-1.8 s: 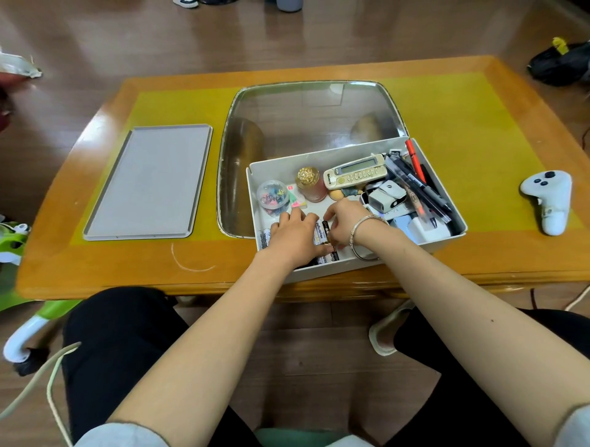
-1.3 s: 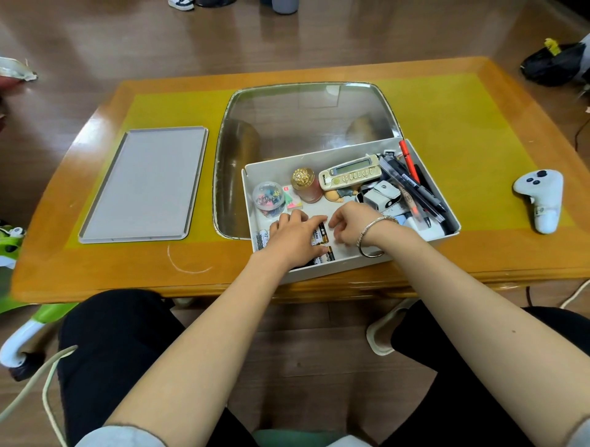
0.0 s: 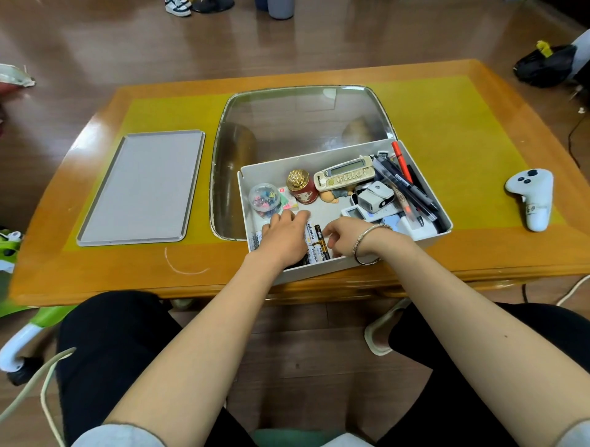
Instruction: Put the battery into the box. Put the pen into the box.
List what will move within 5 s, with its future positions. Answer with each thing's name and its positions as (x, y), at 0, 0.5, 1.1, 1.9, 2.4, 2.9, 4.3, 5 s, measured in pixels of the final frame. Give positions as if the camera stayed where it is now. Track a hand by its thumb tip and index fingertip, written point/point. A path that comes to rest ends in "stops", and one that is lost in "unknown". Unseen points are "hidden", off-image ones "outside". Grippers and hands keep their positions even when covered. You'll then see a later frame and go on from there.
grey storage box: (343, 210) (343, 211) (338, 212) (326, 210) stops
row of batteries: (312, 247) (306, 246) (280, 236) stops
black gel pen: (395, 181) (395, 181) (395, 181) (395, 181) (391, 179) (378, 161) (278, 208) (262, 214)
left hand: (297, 235)/(306, 210) (295, 235)/(290, 217) (255, 216)/(252, 182) (250, 212)/(233, 166) (250, 210)/(233, 165) (252, 211)/(234, 166) (302, 240)/(284, 225) (302, 240)/(279, 223)
right hand: (337, 243)/(323, 234) (311, 247)/(334, 252) (314, 263)/(312, 259) (390, 185)/(410, 166) (382, 189)/(392, 183) (374, 169)/(376, 162) (310, 209)/(310, 206) (314, 209)/(302, 212)

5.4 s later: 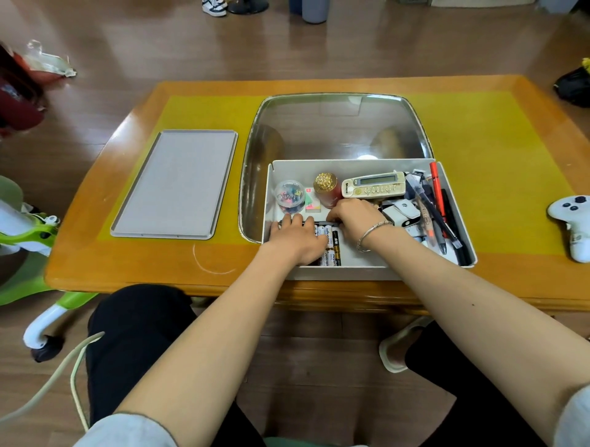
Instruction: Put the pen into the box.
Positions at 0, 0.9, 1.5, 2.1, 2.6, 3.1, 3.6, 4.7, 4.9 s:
black gel pen: (435, 215) (435, 215) (435, 215) (435, 215) (444, 206) (448, 201) (431, 189) (318, 177) (309, 178)
left hand: (321, 232)/(308, 215) (318, 237)/(313, 213) (391, 244)/(404, 209) (412, 247)/(407, 211) (421, 252)/(423, 217) (420, 251)/(422, 217) (419, 246)/(416, 216) (290, 190)/(289, 183) (280, 193)/(279, 188)
right hand: (346, 221)/(330, 222) (431, 209)/(442, 204) (450, 207)/(451, 210) (431, 223)/(446, 231) (435, 228)/(442, 231) (437, 224)/(445, 239) (444, 211)/(445, 215) (436, 205)/(442, 206) (427, 202)/(435, 206)

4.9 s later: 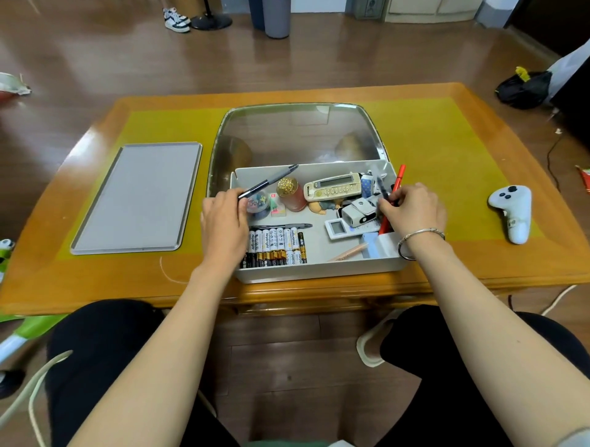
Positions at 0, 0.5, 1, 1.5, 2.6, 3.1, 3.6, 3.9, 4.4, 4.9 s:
black gel pen: (266, 182) (257, 184) (266, 203) (271, 208) (271, 219) (272, 218) (271, 217) (271, 218) (276, 219) (276, 219)
black and clear pen: (383, 189) (280, 231) (295, 264) stops
left hand: (241, 199)/(241, 194) (235, 202)/(238, 191) (247, 208)/(251, 200) (260, 221)/(258, 202) (296, 236)/(270, 211) (297, 241)/(271, 216) (296, 239)/(274, 212) (294, 242)/(273, 212) (291, 241)/(273, 211) (284, 245)/(277, 215)
right hand: (380, 199)/(388, 203) (295, 234)/(294, 228) (289, 212)/(287, 194) (300, 212)/(299, 209) (303, 226)/(292, 217) (306, 221)/(293, 216) (304, 225)/(291, 217) (303, 225)/(286, 212) (307, 225)/(291, 213) (312, 261)/(308, 261)

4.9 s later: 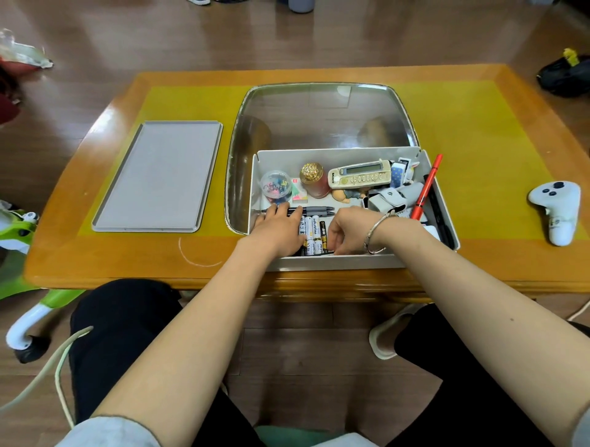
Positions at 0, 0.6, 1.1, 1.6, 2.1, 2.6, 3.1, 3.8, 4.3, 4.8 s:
black and clear pen: (315, 254) (320, 200) (300, 189) (312, 206) (318, 199) (296, 204) (297, 205) (302, 205) stops
pink pen: hidden (374, 248) hidden hidden hidden hidden hidden (372, 249) (344, 222) (311, 206)
left hand: (305, 233)/(298, 201) (309, 210)/(308, 209) (302, 196)/(301, 197) (303, 203)/(304, 194) (310, 212)/(312, 190) (319, 226)/(294, 201) (318, 228)/(295, 201) (307, 234)/(299, 203) (325, 212)/(326, 212) (291, 207)/(294, 198)
right hand: (334, 252)/(330, 251) (335, 194)/(331, 179) (316, 215)/(320, 209) (327, 209)/(323, 204) (332, 197)/(330, 196) (328, 196)/(323, 195) (339, 205)/(327, 200) (369, 251)/(364, 247) (364, 225)/(357, 221) (338, 212)/(337, 208)

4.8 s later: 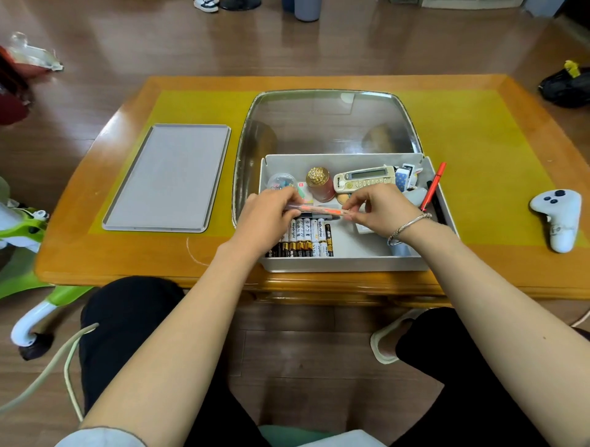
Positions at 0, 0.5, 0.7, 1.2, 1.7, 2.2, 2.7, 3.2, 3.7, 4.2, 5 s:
pink pen: (318, 209) (309, 206) (308, 204) (300, 205) stops
red pen: (432, 187) (432, 187) (432, 187) (432, 187) (432, 187) (437, 191) (437, 178) (434, 175) (383, 162) (326, 198) (298, 206)
black marker pen: (444, 224) (444, 224) (444, 224) (444, 224) (439, 211) (434, 197) (440, 193) (447, 185) (412, 175) (354, 192) (320, 192)
left hand: (299, 210)/(301, 201) (321, 223)/(308, 206) (322, 226)/(304, 207) (322, 229)/(304, 203) (320, 232)/(304, 206) (319, 233)/(304, 206) (318, 233)/(304, 207) (318, 234)/(304, 208) (320, 212)/(313, 175) (304, 200)/(301, 197) (325, 231)/(303, 215)
right hand: (344, 215)/(343, 212) (335, 207)/(331, 201) (331, 202)/(326, 198) (325, 198)/(328, 196) (376, 194)/(379, 194) (413, 218)/(449, 179) (435, 203)/(445, 191) (441, 198)/(448, 197) (404, 178)/(403, 174) (343, 207)/(345, 191) (329, 203)/(331, 196)

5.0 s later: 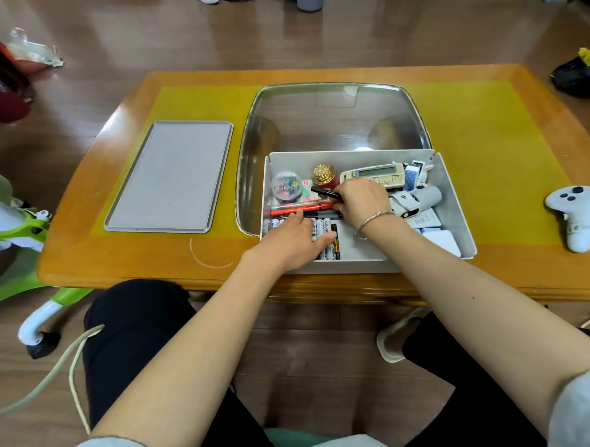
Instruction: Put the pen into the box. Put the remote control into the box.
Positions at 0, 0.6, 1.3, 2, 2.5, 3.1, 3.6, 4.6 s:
black marker pen: (327, 193) (335, 199) (328, 213) (322, 213) (313, 215) (340, 220) stops
white remote control: (421, 219) (421, 219) (421, 219) (421, 219) (421, 219) (421, 219) (414, 224) (321, 175)
grey and white handheld gadget: (415, 200) (415, 200) (415, 200) (415, 200) (415, 200) (411, 207) (407, 210) (359, 209)
left hand: (332, 232)/(308, 215) (327, 232)/(307, 214) (299, 210)/(297, 201) (326, 220)/(306, 214) (335, 232)/(314, 214) (342, 227)/(333, 198) (379, 234)/(365, 210) (289, 190)/(272, 167)
right hand: (335, 202)/(338, 194) (345, 207)/(336, 196) (348, 214)/(343, 206) (334, 210)/(332, 204) (334, 210)/(332, 207) (426, 199)/(411, 189) (397, 219)/(381, 193) (345, 225)/(343, 193)

